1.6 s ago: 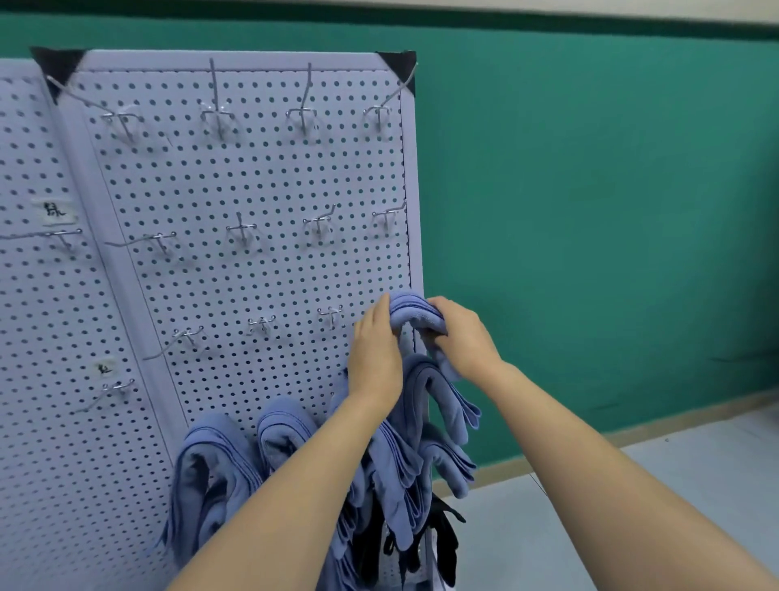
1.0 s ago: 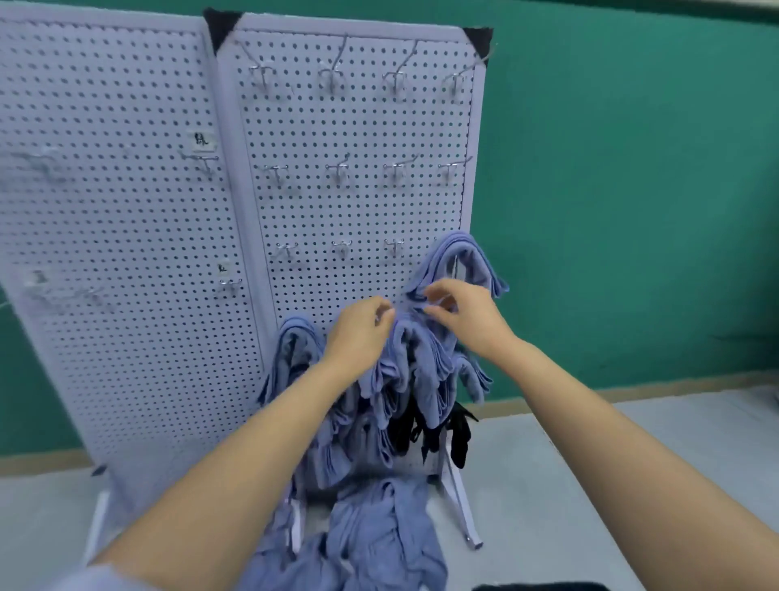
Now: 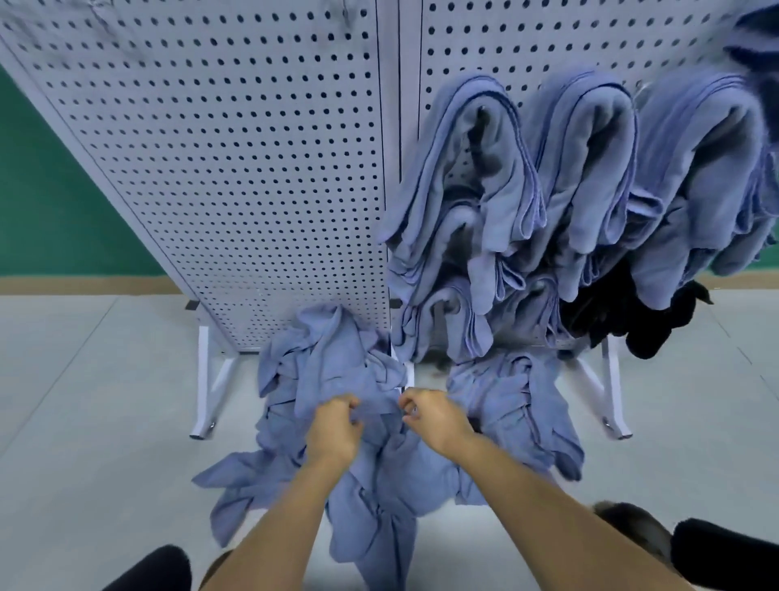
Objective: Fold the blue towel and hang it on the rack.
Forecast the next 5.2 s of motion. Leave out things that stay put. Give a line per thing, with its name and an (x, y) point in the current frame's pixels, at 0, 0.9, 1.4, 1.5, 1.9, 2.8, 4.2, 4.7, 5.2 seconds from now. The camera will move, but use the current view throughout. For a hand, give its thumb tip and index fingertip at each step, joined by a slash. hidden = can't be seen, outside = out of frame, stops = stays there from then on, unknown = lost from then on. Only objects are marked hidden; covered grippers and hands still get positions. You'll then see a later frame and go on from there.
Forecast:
blue towel: (371, 426) (403, 383) (562, 398) (547, 395) (508, 384) (476, 365) (480, 405) (487, 384) (496, 386)
left hand: (352, 425)/(361, 417) (397, 298)/(394, 312) (553, 398)/(513, 355) (526, 423)/(488, 387) (460, 195)/(516, 201) (308, 221)/(319, 238) (323, 310)/(321, 274) (291, 276)/(288, 303) (316, 230)/(316, 235)
right hand: (409, 415)/(403, 406) (438, 295)/(444, 316) (615, 124)/(580, 140) (598, 151)/(570, 161) (560, 227)/(587, 270) (709, 178)/(676, 200) (660, 299)/(647, 260) (700, 266)/(705, 271) (688, 206)/(678, 209)

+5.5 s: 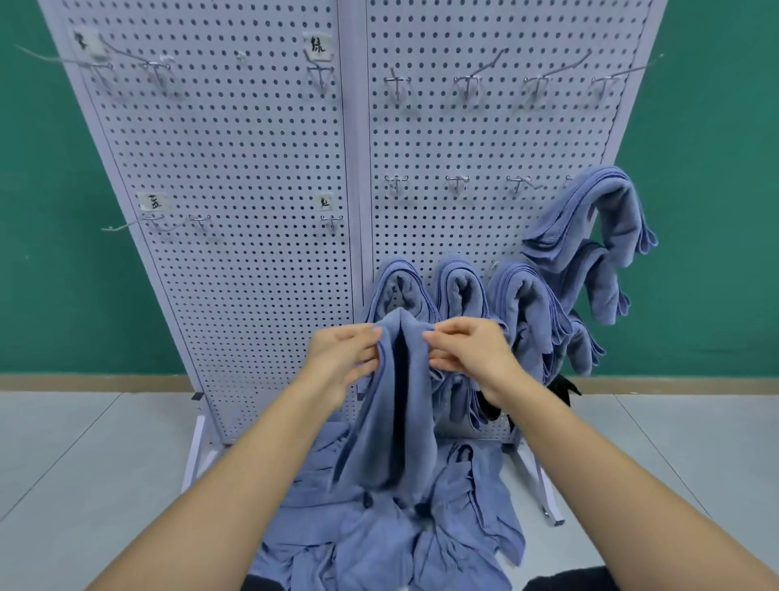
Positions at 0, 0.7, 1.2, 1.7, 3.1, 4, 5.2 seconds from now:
blue towel: (396, 408) (401, 435) (443, 435) (430, 309) (440, 316) (475, 242) (536, 213)
left hand: (381, 333)/(381, 331) (396, 337)/(413, 332) (371, 358)/(375, 351) (380, 410)/(388, 446) (324, 337)/(285, 341) (430, 322)/(413, 285) (512, 216)/(519, 225)
right hand: (424, 335)/(428, 334) (430, 339)/(428, 309) (431, 345)/(454, 356) (481, 182)/(500, 216) (573, 230)/(565, 235) (545, 162)/(544, 169) (619, 196)/(606, 196)

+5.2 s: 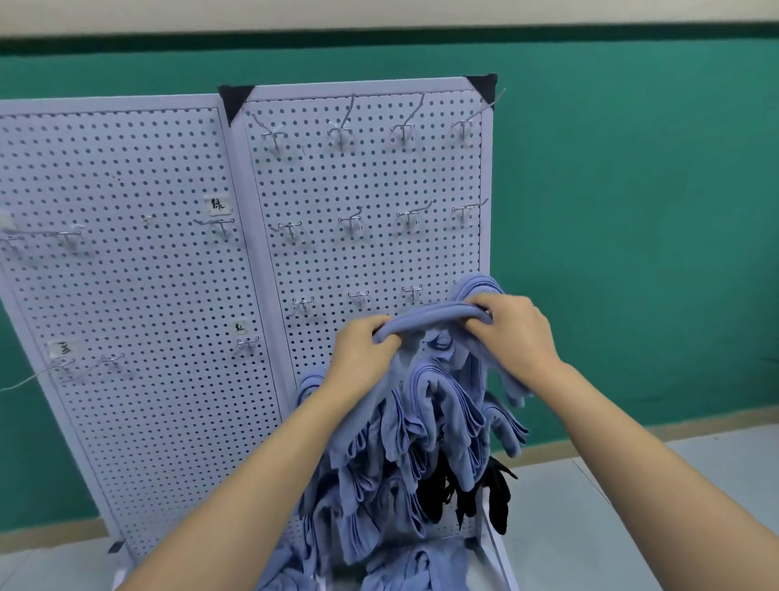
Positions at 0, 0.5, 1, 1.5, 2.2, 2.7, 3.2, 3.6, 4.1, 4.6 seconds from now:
blue towel: (426, 320) (422, 270) (424, 311) (419, 320) stops
blue towel: hidden hidden hidden outside outside outside outside outside (296, 582) (296, 572)
left hand: (389, 339)/(398, 345) (389, 281)/(408, 284) (414, 331)/(395, 299) (338, 444)/(341, 443) outside outside (313, 520)/(317, 520) (328, 529)/(287, 537) (325, 533)/(331, 539) (294, 479)/(279, 495)
right hand: (472, 313)/(464, 312) (449, 271)/(449, 279) (430, 335)/(440, 324) (404, 465)/(406, 446) outside outside (318, 558)/(319, 529) (332, 486)/(345, 486) (343, 441)/(349, 435) (348, 448)/(343, 471)

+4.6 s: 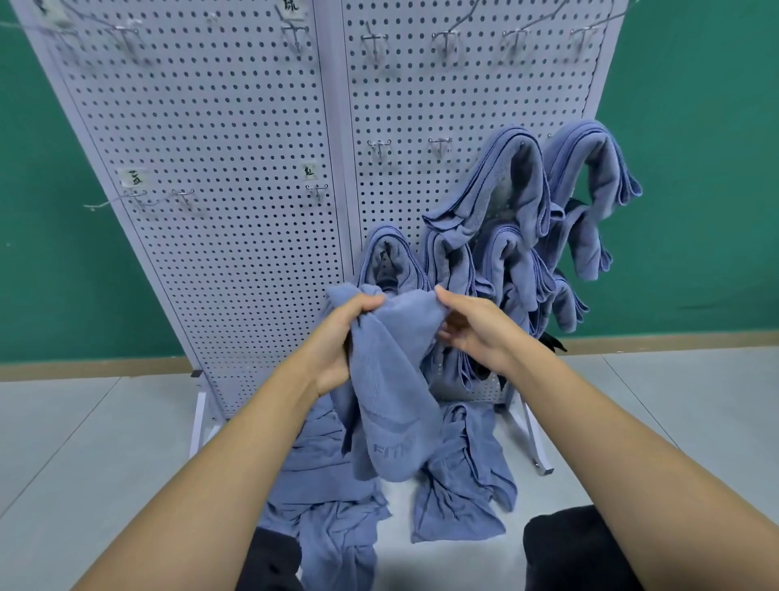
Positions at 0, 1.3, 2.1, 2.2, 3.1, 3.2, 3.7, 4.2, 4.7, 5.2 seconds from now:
blue towel: (389, 378) (412, 361) (411, 376) (411, 375) (402, 377) (402, 375) (392, 381) (403, 379) (400, 387) (416, 390)
left hand: (391, 299)/(378, 310) (329, 306)/(337, 317) (324, 324)/(323, 316) (324, 324)/(324, 314) (298, 327)/(305, 330) (296, 325)/(297, 335) (287, 316)/(293, 320) (387, 303)/(391, 302) (398, 307)/(399, 300) (388, 312)/(392, 313)
right hand: (434, 285)/(428, 306) (502, 289)/(499, 293) (501, 301)/(499, 296) (502, 302)/(502, 300) (500, 313)/(499, 309) (499, 311)/(501, 310) (491, 296)/(484, 296) (412, 304)/(419, 307) (428, 316)/(402, 300) (431, 322)/(445, 320)

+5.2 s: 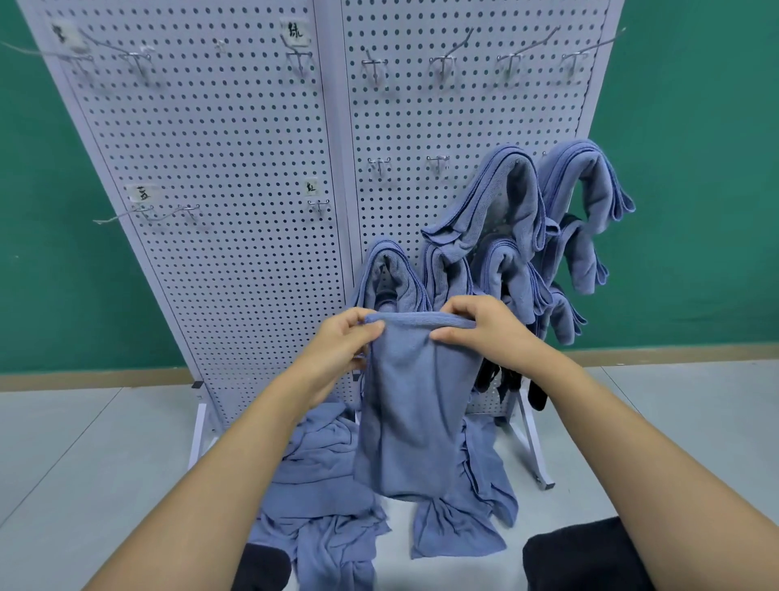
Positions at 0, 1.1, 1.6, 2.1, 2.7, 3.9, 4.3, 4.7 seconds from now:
blue towel: (414, 402) (428, 325) (445, 332) (428, 310) (433, 343) (444, 203) (451, 131) (447, 183)
left hand: (387, 325)/(391, 326) (384, 374)/(384, 398) (357, 344)/(366, 354) (313, 321)/(328, 306) (355, 360)/(338, 352) (440, 174)/(446, 167) (430, 108)/(450, 97) (433, 175)/(430, 138)
right hand: (428, 335)/(442, 333) (432, 232)/(459, 251) (528, 260)/(520, 275) (540, 310)/(524, 290) (507, 273)/(496, 267) (450, 203)/(455, 174) (494, 126)/(476, 124) (474, 182)/(463, 173)

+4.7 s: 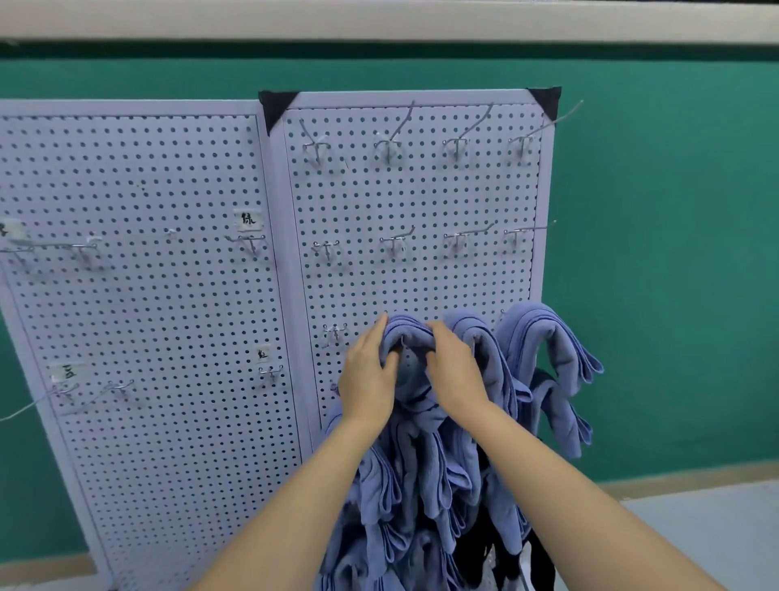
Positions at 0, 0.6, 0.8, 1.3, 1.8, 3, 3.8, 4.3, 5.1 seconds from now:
left hand: (390, 348)/(385, 311) (397, 376)/(372, 330) (385, 408)/(368, 372) outside outside outside outside (306, 548)/(329, 563) (268, 555)/(287, 560)
right hand: (434, 352)/(421, 343) (415, 389)/(423, 349) (429, 422)/(442, 379) outside outside outside (397, 505)/(381, 506) (376, 567)/outside (435, 533)/(417, 544)

